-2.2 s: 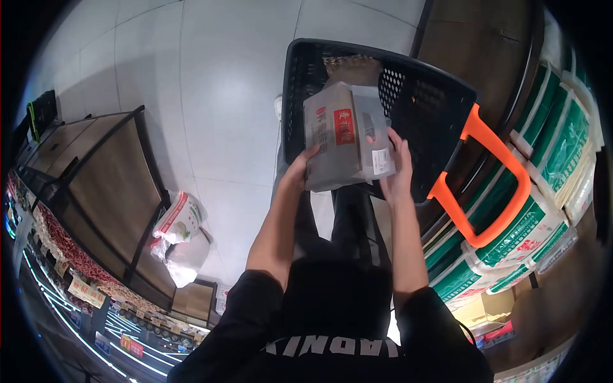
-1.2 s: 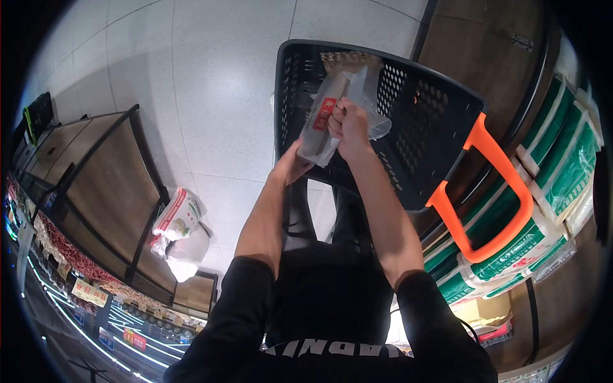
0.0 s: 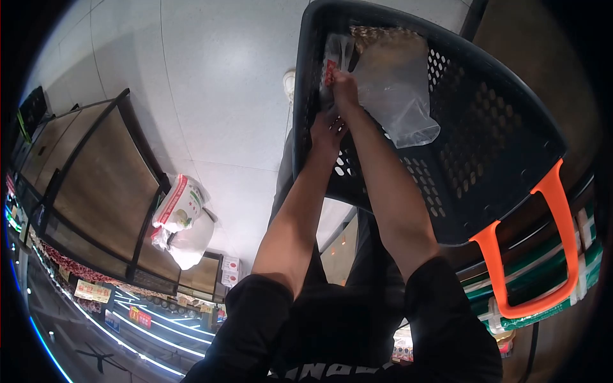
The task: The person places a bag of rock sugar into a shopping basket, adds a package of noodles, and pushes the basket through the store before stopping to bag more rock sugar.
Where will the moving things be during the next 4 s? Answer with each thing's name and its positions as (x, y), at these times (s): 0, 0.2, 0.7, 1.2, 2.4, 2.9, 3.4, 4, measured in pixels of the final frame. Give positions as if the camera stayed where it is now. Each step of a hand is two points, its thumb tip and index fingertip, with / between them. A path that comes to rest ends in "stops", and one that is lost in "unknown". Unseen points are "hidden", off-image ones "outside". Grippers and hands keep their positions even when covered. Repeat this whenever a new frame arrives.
black shopping basket with orange handle: (417, 124) (417, 124) (417, 124) (427, 133) (273, 187) (260, 197) (255, 221) (280, 275)
noodle package with red label: (334, 69) (339, 73) (430, 211) (399, 374) (235, 303) (242, 281) (248, 306) (284, 349)
clear plastic bag of dried root slices: (391, 72) (391, 72) (391, 72) (414, 116) (273, 172) (266, 184) (271, 205) (287, 252)
left hand: (324, 110)/(331, 108) (335, 112)/(344, 111) (476, 233)/(481, 226) (521, 318)/(528, 297) (381, 355)/(380, 339) (310, 326)/(310, 312) (289, 357)/(294, 345) outside
right hand: (337, 71)/(330, 76) (338, 86)/(337, 90) (543, 236)/(537, 225) (575, 296)/(580, 282) (321, 358)/(324, 355) (254, 302)/(245, 295) (221, 328)/(220, 320) (240, 382)/(238, 379)

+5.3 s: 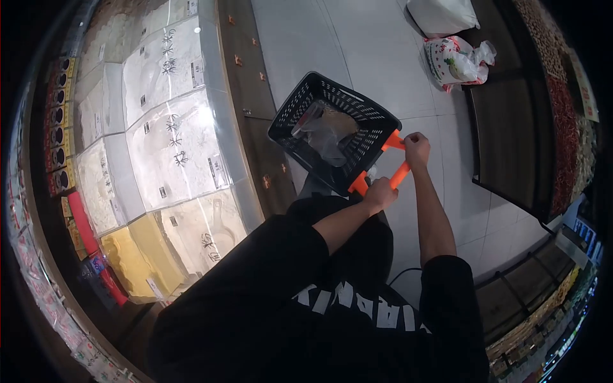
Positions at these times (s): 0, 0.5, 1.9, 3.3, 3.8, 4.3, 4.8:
black shopping basket with orange handle: (333, 130) (334, 138) (291, 84) (263, 10) outside outside outside
noodle package with red label: (308, 117) (312, 130) (270, 78) (258, 2) outside outside outside
clear plastic bag of dried root slices: (334, 129) (337, 144) (286, 98) (268, 15) outside outside outside
left hand: (397, 190)/(388, 188) (384, 193)/(377, 190) (331, 141)/(328, 139) (278, 51)/(275, 48) (258, 14)/(256, 14) outside outside
right hand: (410, 138)/(409, 138) (389, 144)/(394, 146) (346, 133)/(350, 130) (292, 42)/(297, 41) (271, 8)/(277, 7) outside outside

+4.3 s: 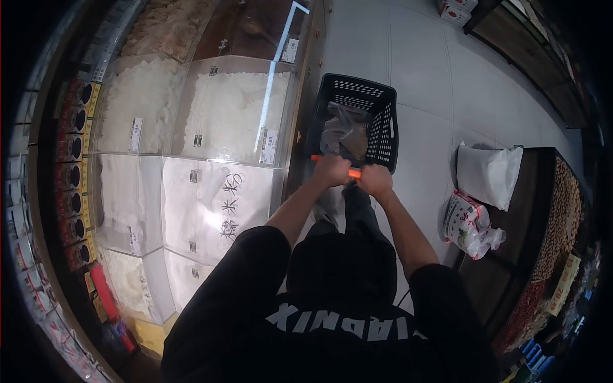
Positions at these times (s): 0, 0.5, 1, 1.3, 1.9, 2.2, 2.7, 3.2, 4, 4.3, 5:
black shopping basket with orange handle: (354, 122) (367, 83) (365, 51) (360, 30) (352, 9) (351, 2) outside outside outside stops
noodle package with red label: (351, 112) (366, 73) (363, 42) (355, 23) (342, 3) outside outside outside outside stops
clear plastic bag of dried root slices: (349, 138) (368, 98) (367, 63) (361, 41) (348, 17) (349, 9) outside outside outside stops
left hand: (348, 175)/(345, 171) (357, 133)/(350, 128) (361, 94)/(356, 92) (362, 67)/(357, 67) (360, 37)/(358, 39) (357, 29)/(354, 31) (356, 6)/(352, 8) outside outside outside outside
right hand: (362, 177)/(367, 178) (372, 132)/(376, 134) (375, 94)/(379, 96) (375, 70)/(379, 72) (374, 44)/(377, 46) (370, 34)/(374, 35) (367, 12)/(372, 15) outside outside outside outside

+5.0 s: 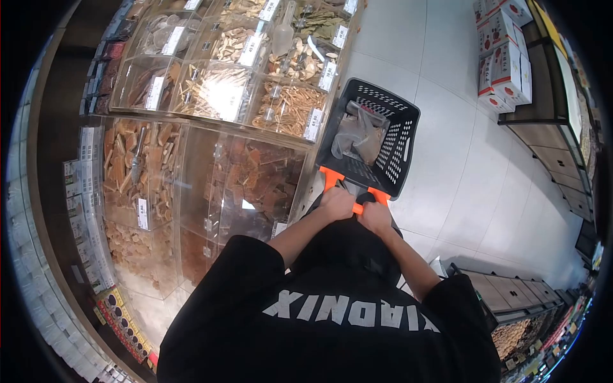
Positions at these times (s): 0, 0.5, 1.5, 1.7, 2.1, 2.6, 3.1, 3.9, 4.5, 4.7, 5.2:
black shopping basket with orange handle: (369, 137) (373, 127) (392, 95) (395, 90) (398, 86) (399, 84) (398, 82) (398, 58) (398, 31) (399, 22) (400, 5)
noodle package with red label: (369, 115) (365, 114) (416, 59) (427, 55) (436, 58) (442, 52) (438, 50) (396, 2) outside outside outside
clear plastic bag of dried root slices: (363, 142) (364, 138) (387, 107) (392, 102) (393, 96) (394, 94) (394, 95) (389, 69) (395, 40) (396, 31) (396, 12)
left hand: (350, 209)/(346, 206) (357, 190)/(353, 187) (381, 130)/(377, 125) (388, 120)/(385, 111) (394, 113)/(384, 92) (413, 123)/(383, 97) (411, 118)/(378, 93) (401, 76)/(398, 76) (410, 38)/(406, 38) (410, 27)/(406, 27) outside
right hand: (362, 213)/(368, 213) (367, 194)/(375, 194) (391, 131)/(399, 135) (394, 123)/(402, 126) (398, 115)/(402, 116) (390, 104)/(394, 107) (380, 96)/(382, 101) (418, 87)/(420, 88) (427, 43)/(429, 44) (425, 32)/(428, 33) (419, 4)/(421, 7)

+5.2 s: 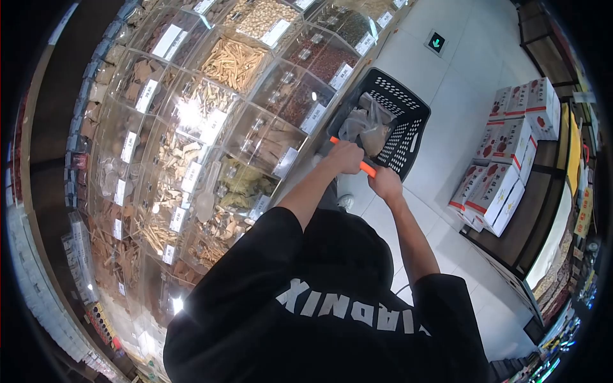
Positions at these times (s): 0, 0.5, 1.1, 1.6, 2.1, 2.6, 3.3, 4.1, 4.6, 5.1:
black shopping basket with orange handle: (379, 124) (399, 103) (417, 102) (407, 106) (399, 102) stops
noodle package with red label: (377, 108) (396, 94) (421, 111) (418, 113) (415, 115) stops
clear plastic bag of dried root slices: (369, 135) (385, 96) (412, 90) (396, 105) (392, 96) (375, 125) (375, 125) (375, 125) (382, 127) (374, 138)
left hand: (357, 167)/(354, 163) (377, 115)/(383, 100) (401, 115)/(393, 100) (380, 87)/(374, 82) (362, 73)/(358, 69) (361, 85)/(355, 78) (344, 141)/(340, 145) (391, 119)/(388, 121) (390, 113)/(383, 102) (385, 124)/(382, 124)
right hand: (374, 176)/(378, 176) (390, 128)/(395, 132) (387, 86)/(391, 93) (376, 67)/(377, 73) (361, 52)/(363, 64) (374, 61)/(376, 72) (414, 152)/(417, 159) (416, 140)/(419, 145) (408, 121)/(412, 111) (406, 135)/(404, 135)

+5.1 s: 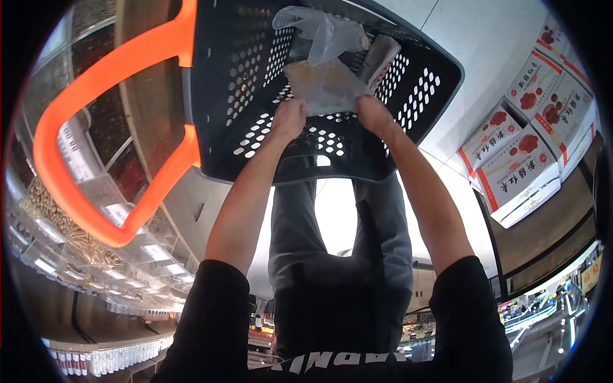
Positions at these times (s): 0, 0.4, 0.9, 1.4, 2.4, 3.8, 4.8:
clear plastic bag of dried root slices: (324, 86) (321, 109) (315, 192) (202, 275) (147, 262) (120, 202) (95, 197)
left hand: (308, 108)/(303, 109) (286, 159)/(284, 161) outside outside (142, 337)/(132, 335) (101, 301)/(87, 282) (90, 295)/(85, 281)
right hand: (365, 108)/(363, 105) (365, 161)/(366, 160) (384, 310)/(449, 269) (214, 347)/(193, 333) (120, 347)/(120, 335) (72, 265)/(62, 253) (62, 281)/(62, 272)

